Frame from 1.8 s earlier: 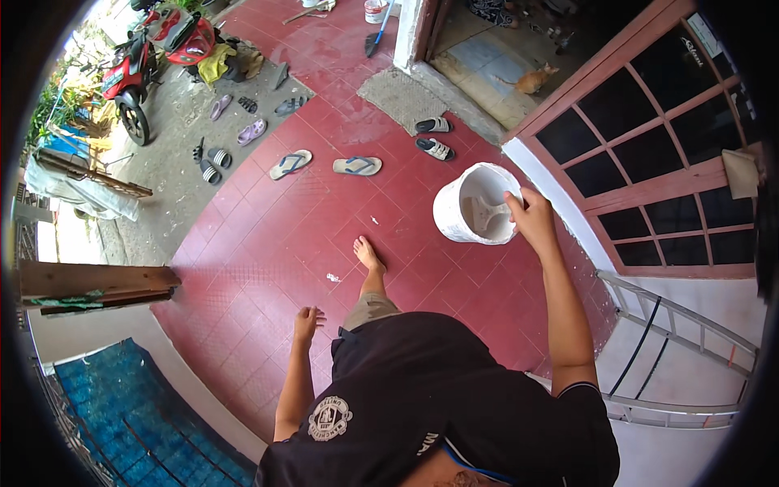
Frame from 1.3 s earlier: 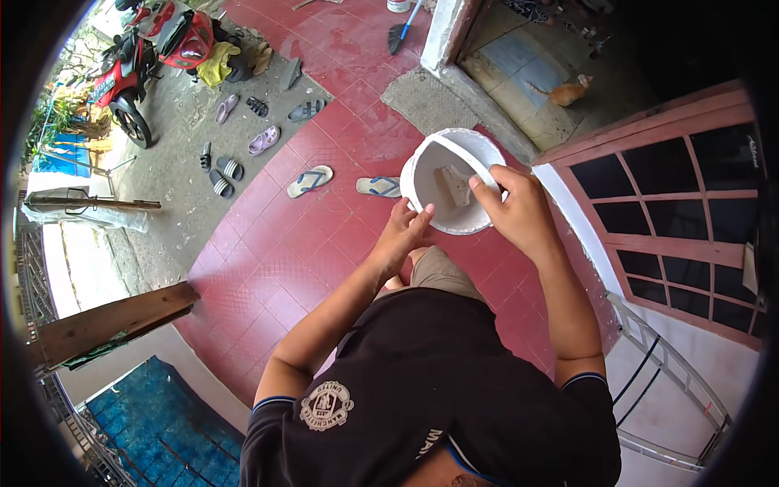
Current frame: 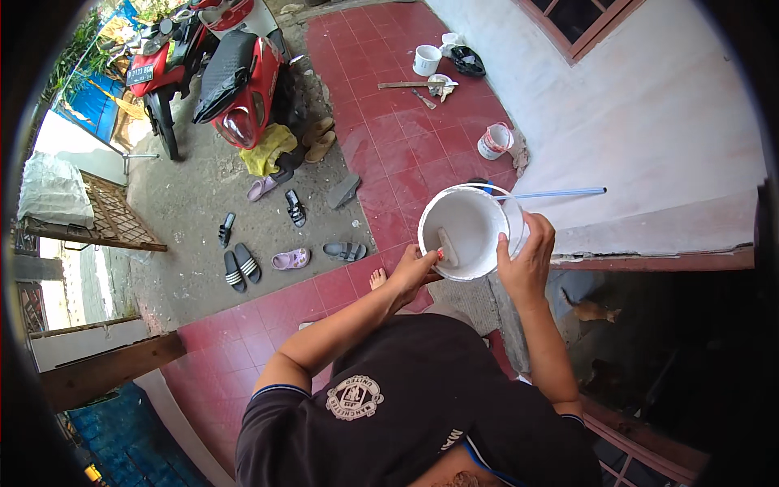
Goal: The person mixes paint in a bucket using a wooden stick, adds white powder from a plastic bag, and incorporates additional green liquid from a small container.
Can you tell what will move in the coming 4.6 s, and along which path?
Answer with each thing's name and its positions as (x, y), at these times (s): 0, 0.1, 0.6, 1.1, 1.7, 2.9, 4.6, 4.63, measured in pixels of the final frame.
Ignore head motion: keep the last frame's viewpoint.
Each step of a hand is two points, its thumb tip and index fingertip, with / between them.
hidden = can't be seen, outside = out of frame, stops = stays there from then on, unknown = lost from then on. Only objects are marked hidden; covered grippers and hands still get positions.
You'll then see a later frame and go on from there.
white plastic bucket: (464, 233) (455, 200) (423, 96) (422, 24) outside outside (412, 31) (413, 32)
wide paint-covered brush: (447, 248) (439, 217) (414, 99) (414, 26) outside outside (416, 39) (417, 39)
left hand: (438, 250)/(432, 244) (431, 223)/(423, 219) (401, 117)/(394, 117) (405, 40)/(396, 42) outside outside (403, 35)/(402, 38) (404, 35)/(403, 38)
right hand: (507, 233)/(525, 210) (477, 220)/(479, 192) (417, 107)/(415, 101) (415, 27)/(414, 26) outside (389, 9)/(392, 12) (415, 40)/(418, 41) (416, 40)/(418, 41)

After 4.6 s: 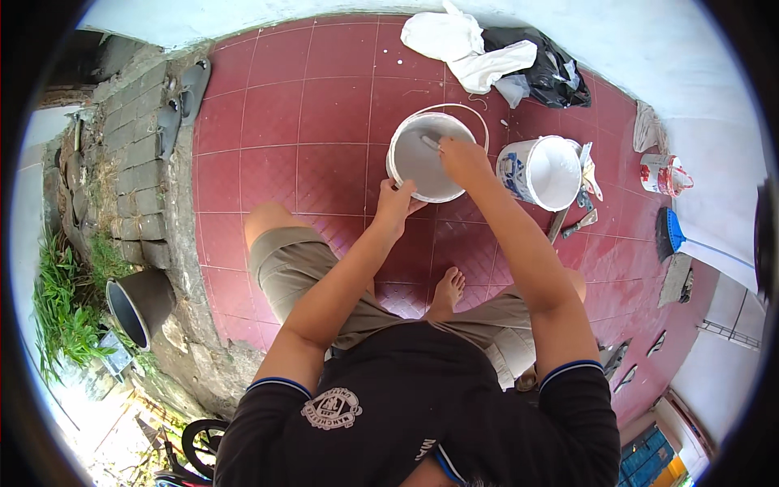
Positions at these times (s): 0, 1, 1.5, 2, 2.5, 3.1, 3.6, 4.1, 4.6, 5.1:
wide paint-covered brush: (432, 144) (412, 164) (426, 154) (432, 138) (433, 152) (421, 149) (424, 152) (434, 160) (604, 159) (576, 178)
left hand: (412, 180)/(405, 178) (391, 168)/(398, 174) (391, 167)/(393, 166) (392, 166)/(389, 158) (393, 168)/(389, 159) (394, 167)/(391, 159) (392, 167)/(387, 159) (389, 166)/(387, 160) (383, 166)/(379, 157) (373, 164)/(370, 158)
right hand: (442, 153)/(446, 145) (433, 154)/(433, 151) (441, 170)/(439, 156) (442, 161)/(443, 146) (451, 156)/(454, 151) (447, 154)/(443, 156) (451, 156)/(444, 160) (461, 170)/(459, 170) (619, 216)/(610, 204) (577, 208)/(575, 203)

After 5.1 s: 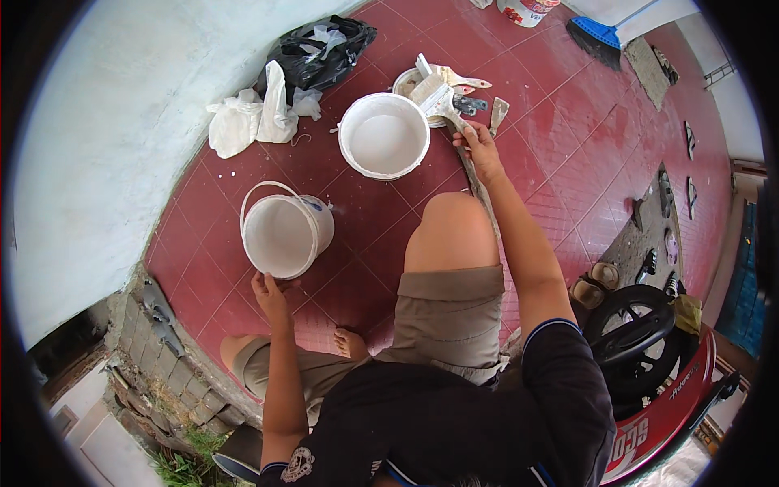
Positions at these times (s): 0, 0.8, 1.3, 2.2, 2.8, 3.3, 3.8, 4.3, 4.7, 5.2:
long white plastic bag: (275, 107) (275, 107) (275, 107) (269, 109) (255, 103) (214, 190) (266, 265) (311, 249) (322, 252) (333, 255)
left hand: (266, 270)/(265, 264) (269, 270)/(268, 266) (243, 280)/(246, 275) (251, 316)/(257, 310) (235, 271)/(243, 267) (295, 244)/(239, 168) (332, 306)/(343, 246) (327, 276)/(347, 247) (320, 270)/(351, 243) (312, 259)/(362, 243)
right hand: (465, 124)/(463, 120) (461, 134)/(472, 133) (356, 62)/(364, 65) (269, 86)/(279, 83) (253, 54)/(263, 42) (140, 178)/(153, 162) (194, 255)/(193, 238) (269, 229)/(290, 202) (284, 234)/(303, 200) (292, 220)/(314, 219)

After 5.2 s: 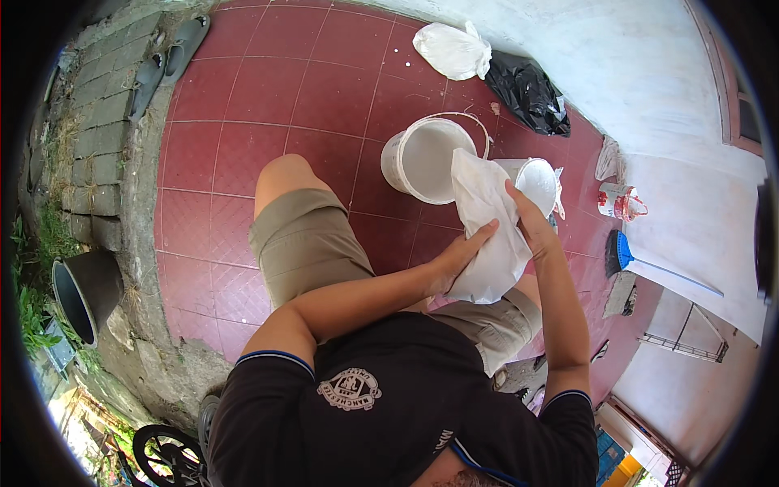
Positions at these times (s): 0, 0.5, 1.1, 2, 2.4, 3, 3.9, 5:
long white plastic bag: (489, 225) (485, 227) (480, 228) (470, 232) (471, 233) (472, 233) (473, 234) (479, 235)
left hand: (494, 217)/(500, 235) (478, 207)/(496, 234) (487, 214)/(494, 237) (490, 225)/(487, 250) (489, 225)/(489, 250) (486, 220)/(489, 245) (488, 223)/(491, 245) (493, 228)/(493, 248)
right hand: (504, 182)/(486, 187) (488, 182)/(480, 190) (479, 186)/(473, 190) (456, 213)/(462, 204) (460, 206)/(458, 203) (463, 200)/(465, 206) (463, 197)/(463, 200) (462, 181)/(467, 175)

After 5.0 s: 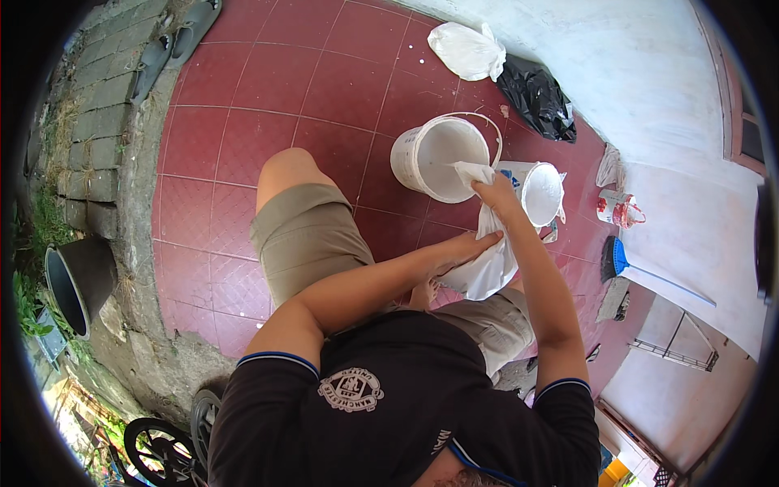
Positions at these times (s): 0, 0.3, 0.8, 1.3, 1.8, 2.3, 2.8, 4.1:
long white plastic bag: (488, 235) (489, 234) (484, 227) (482, 226) (480, 230) (486, 234) (490, 233) (532, 213)
left hand: (503, 229)/(500, 249) (505, 230)/(498, 245) (491, 237)/(480, 233) (488, 239)/(473, 231) (492, 236)/(481, 232) (496, 240)/(485, 233) (499, 246)/(487, 237) (509, 251)/(506, 227)
right hand: (471, 180)/(476, 175) (479, 177)/(486, 168) (485, 184)/(489, 174) (485, 184)/(489, 173) (476, 168)/(484, 167) (488, 171)/(493, 170) (499, 173)/(497, 176) (574, 218)/(568, 208)

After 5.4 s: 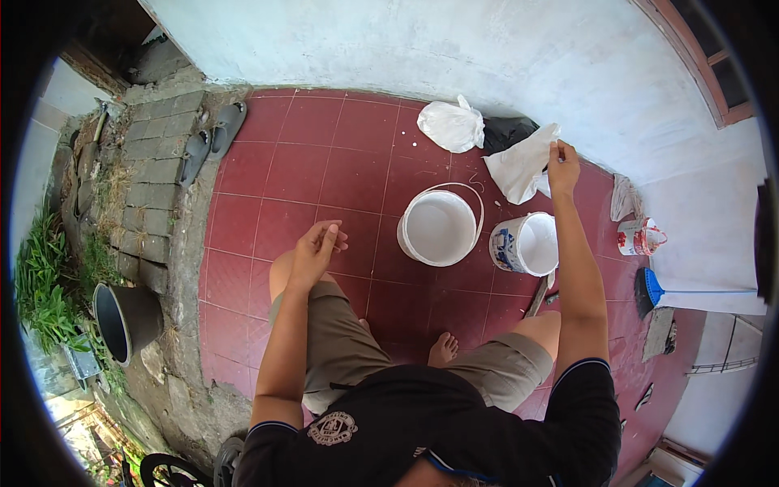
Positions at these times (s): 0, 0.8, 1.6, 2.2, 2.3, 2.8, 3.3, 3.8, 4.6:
long white plastic bag: (521, 166) (510, 170) (500, 174) (515, 170) stops
left hand: (334, 225)/(341, 221) (335, 261)/(338, 254) (341, 281)/(339, 270) (313, 329)/(305, 320) (314, 330)/(306, 323) (322, 316)/(318, 305) (363, 228)/(364, 225) (454, 139)/(455, 113) (466, 88)/(462, 76)
right hand: (553, 139)/(556, 138) (542, 152)/(545, 148) (523, 145)/(535, 136) (458, 159)/(452, 143) (459, 158)/(452, 142) (460, 164)/(453, 154) (516, 215)/(520, 214) (523, 289)/(528, 286) (524, 291)/(530, 283)

